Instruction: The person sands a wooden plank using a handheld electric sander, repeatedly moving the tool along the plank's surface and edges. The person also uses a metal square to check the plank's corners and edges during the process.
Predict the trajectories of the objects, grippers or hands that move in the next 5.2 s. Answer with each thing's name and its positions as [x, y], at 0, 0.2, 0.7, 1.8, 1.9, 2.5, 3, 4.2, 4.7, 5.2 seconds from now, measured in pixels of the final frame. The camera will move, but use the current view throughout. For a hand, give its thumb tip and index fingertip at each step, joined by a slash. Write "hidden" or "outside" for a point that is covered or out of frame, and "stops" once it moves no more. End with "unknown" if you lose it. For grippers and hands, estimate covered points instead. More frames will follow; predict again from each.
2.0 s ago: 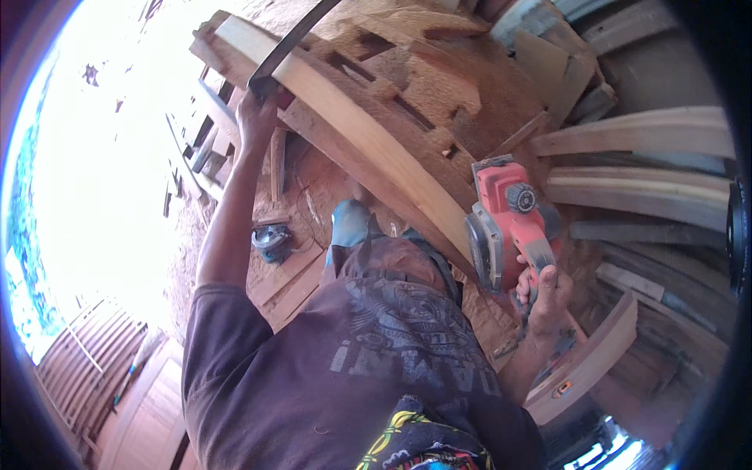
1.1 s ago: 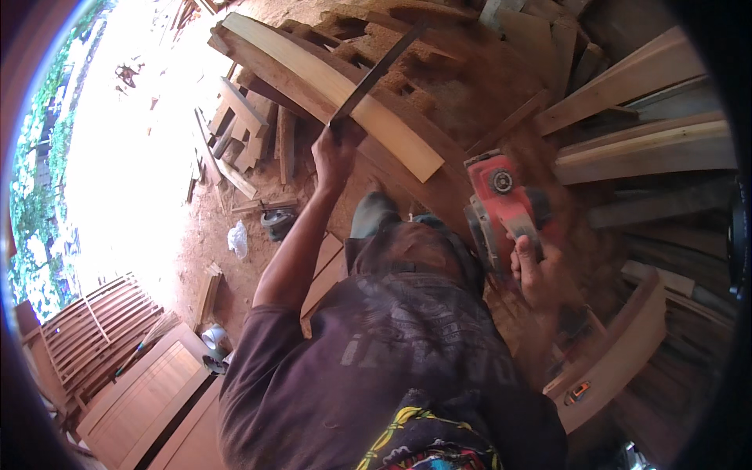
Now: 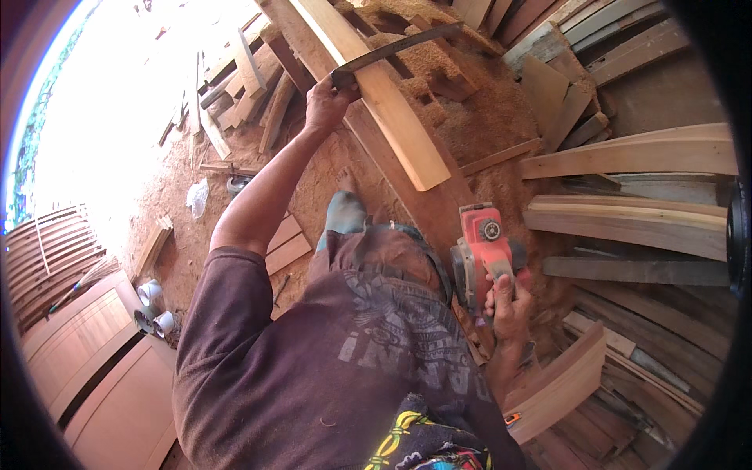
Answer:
curved pale wooden plank: [364, 68] [364, 68] [364, 68] [345, 56] [351, 59] [394, 52] [339, 67] [278, 17] [266, 15] [282, 24]
metal try square: [382, 53] [384, 55] [322, 15] [361, 25] [356, 26] [319, 32] [291, 109] [278, 63] [247, 70] [251, 80]
left hand: [354, 87]/[352, 77] [354, 87]/[354, 78] [315, 47]/[315, 46] [342, 63]/[354, 52] [341, 65]/[350, 52] [295, 78]/[294, 49] [311, 142]/[292, 137] [330, 62]/[342, 57] [290, 64]/[307, 70] [302, 79]/[315, 77]
right hand: [505, 274]/[488, 280] [503, 273]/[486, 281] [489, 271]/[480, 282] [412, 159]/[434, 128] [412, 156]/[432, 125] [435, 116]/[452, 104] [340, 188]/[344, 175] [349, 100]/[402, 8] [281, 107]/[349, 3] [305, 104]/outside

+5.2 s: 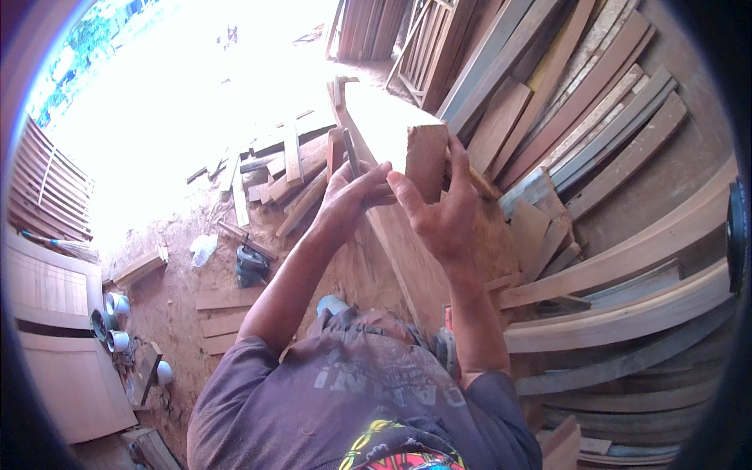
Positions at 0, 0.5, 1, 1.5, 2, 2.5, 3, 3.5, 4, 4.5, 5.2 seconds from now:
red electric hand planer: [445, 347] [445, 347] [445, 347] [471, 329] [410, 239] [405, 221] [471, 304] [461, 292] [415, 190] [440, 272] [392, 134]
curved pale wooden plank: [394, 129] [392, 200] [401, 184] stops
metal try square: [350, 154] [359, 262] [366, 243] [369, 242] [375, 251] [341, 216] [382, 167] [383, 147] [303, 228] [357, 195] [364, 198]
left hand: [385, 167]/[384, 172] [385, 277]/[377, 277] [390, 240]/[385, 250] [384, 238]/[387, 253] [395, 249]/[397, 258] [373, 213]/[366, 226] [410, 197]/[388, 187] [413, 172]/[392, 164] [330, 230]/[317, 233] [381, 205]/[370, 210] [385, 211]/[374, 217]
right hand: [397, 175]/[440, 134] [422, 318]/[443, 287] [451, 322]/[471, 299] [496, 341]/[472, 353] [433, 240]/[431, 262] [431, 207]/[426, 233] [498, 316]/[476, 332] [483, 308]/[466, 323] [429, 174]/[428, 203] [461, 286]/[457, 308] [399, 102]/[392, 120]

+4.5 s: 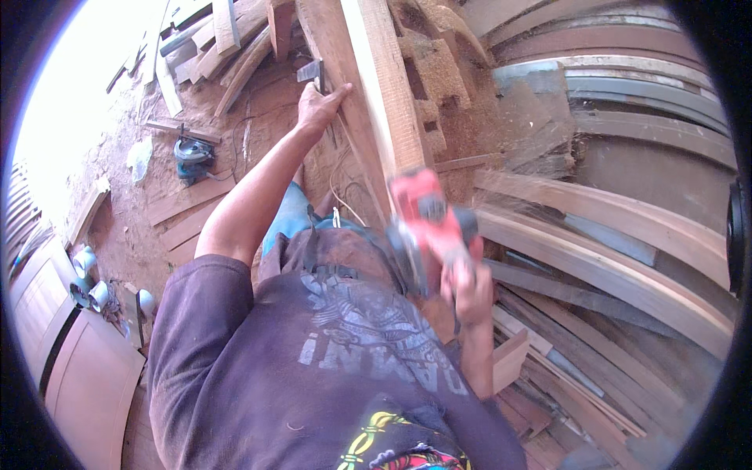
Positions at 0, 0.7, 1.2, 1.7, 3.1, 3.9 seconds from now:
red electric hand planer: [430, 233] outside [434, 229] [427, 155] [422, 95] [443, 205]
metal try square: [313, 73] [323, 77] [313, 75] [293, 43] [301, 31] [307, 42]
left hand: [348, 87]/[332, 91] [354, 97]/[338, 101] [345, 87]/[330, 91] [328, 52]/[318, 62] [329, 41]/[324, 47] [335, 52]/[329, 59]
right hand: [455, 261]/[445, 278] outside [453, 255]/[442, 278] [446, 199]/[433, 226] [436, 138]/[434, 152] [455, 241]/[436, 267]

